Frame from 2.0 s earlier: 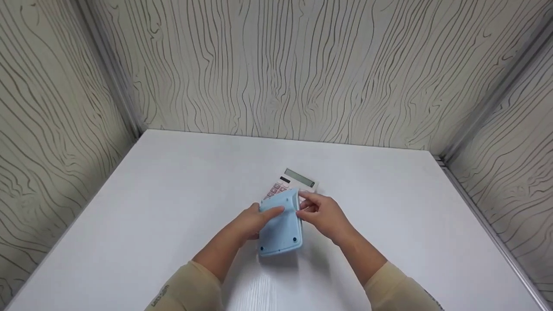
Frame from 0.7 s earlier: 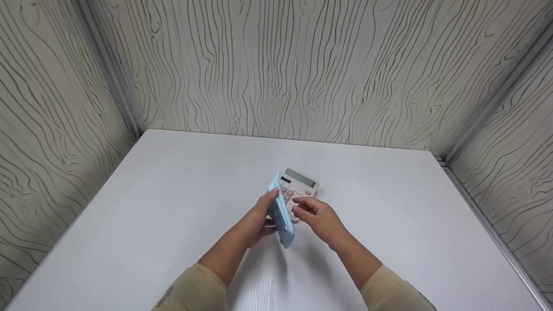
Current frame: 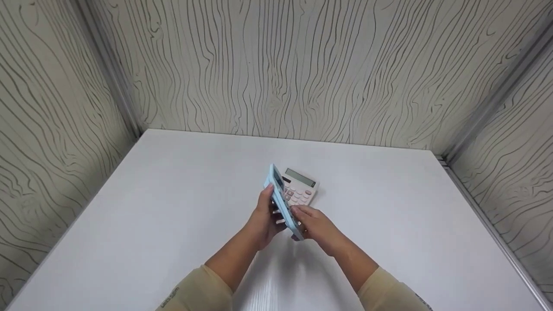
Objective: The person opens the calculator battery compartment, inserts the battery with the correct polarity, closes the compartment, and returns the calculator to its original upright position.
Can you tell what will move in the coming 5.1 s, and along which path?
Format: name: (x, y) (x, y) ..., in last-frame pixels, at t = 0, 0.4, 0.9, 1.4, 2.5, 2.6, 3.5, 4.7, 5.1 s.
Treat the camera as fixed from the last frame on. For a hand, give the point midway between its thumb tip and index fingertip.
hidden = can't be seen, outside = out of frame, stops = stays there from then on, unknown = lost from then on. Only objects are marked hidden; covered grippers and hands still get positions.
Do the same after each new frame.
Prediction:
blue calculator: (284, 204) (292, 201) (298, 202) (302, 201) (341, 191) (343, 195) (349, 202) stops
left hand: (284, 193) (285, 190) (285, 193) (286, 193) (324, 196) (326, 200) (336, 208) (337, 212) (324, 198)
right hand: (296, 215) (305, 211) (322, 212) (329, 210) (370, 202) (372, 204) (377, 214) (375, 222) (378, 215)

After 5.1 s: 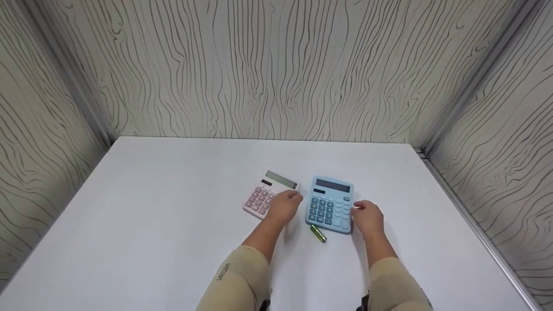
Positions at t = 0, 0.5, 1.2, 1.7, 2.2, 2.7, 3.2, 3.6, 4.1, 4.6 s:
left hand: (306, 200) (273, 190) (259, 194) (260, 197) (259, 202) (260, 205) (260, 198) (263, 198) (271, 200) (272, 200)
right hand: (360, 213) (340, 202) (303, 210) (296, 214) (297, 215) (300, 215) (303, 208) (306, 204) (299, 202) (285, 208)

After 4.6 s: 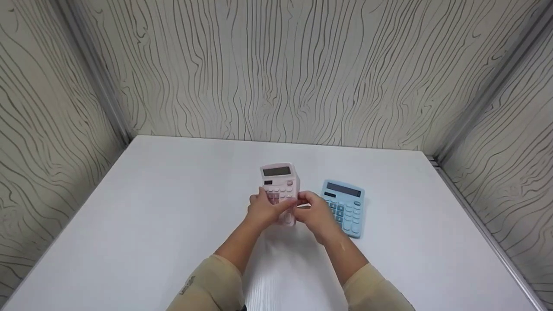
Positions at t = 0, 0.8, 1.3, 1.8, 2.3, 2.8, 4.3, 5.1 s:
pink calculator: (279, 194) (279, 193) (282, 195) (289, 201) (292, 209) (291, 215) (284, 245) (284, 246)
pink battery cover: hidden hidden hidden hidden (297, 192) (295, 197) (283, 226) (281, 227)
left hand: (284, 201) (290, 198) (292, 202) (294, 198) (292, 203) (284, 200) (271, 242) (270, 243)
right hand: (296, 209) (294, 203) (303, 200) (303, 200) (306, 202) (309, 208) (305, 237) (301, 238)

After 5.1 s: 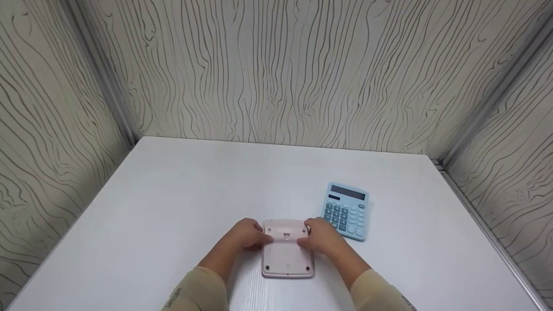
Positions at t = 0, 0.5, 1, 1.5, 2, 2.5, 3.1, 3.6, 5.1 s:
pink battery cover: (287, 230) (287, 230) (283, 229) (282, 228) (284, 224) (288, 223) (314, 224) (318, 236) (321, 243)
right hand: (305, 240) (292, 237) (291, 240) (292, 240) (294, 239) (297, 232) (324, 234) (327, 245) (336, 239)

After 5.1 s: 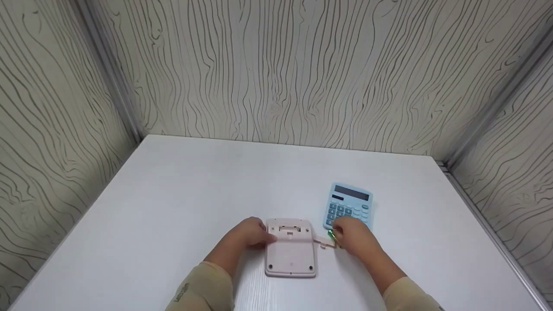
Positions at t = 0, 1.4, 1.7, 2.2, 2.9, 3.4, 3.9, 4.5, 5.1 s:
green battery: (334, 236) (331, 229) (321, 221) (300, 216) (285, 224) hidden hidden hidden hidden
right hand: (339, 239) (333, 238) (323, 230) (301, 223) (288, 231) (288, 236) stops

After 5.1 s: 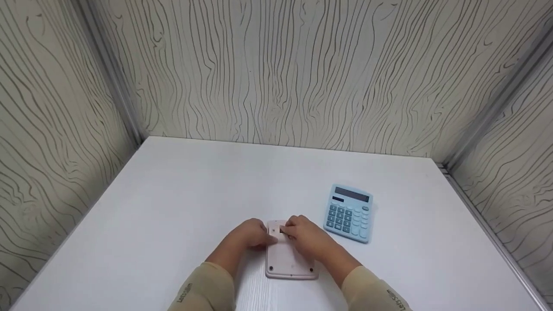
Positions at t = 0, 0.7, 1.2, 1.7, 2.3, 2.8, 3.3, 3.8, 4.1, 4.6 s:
pink battery cover: hidden hidden (322, 243) (322, 244) (321, 227) (301, 223) (288, 225) (287, 229) stops
right hand: (291, 240) (314, 230) (323, 249) (327, 254) (327, 234) (308, 233) (297, 238) (295, 241) stops

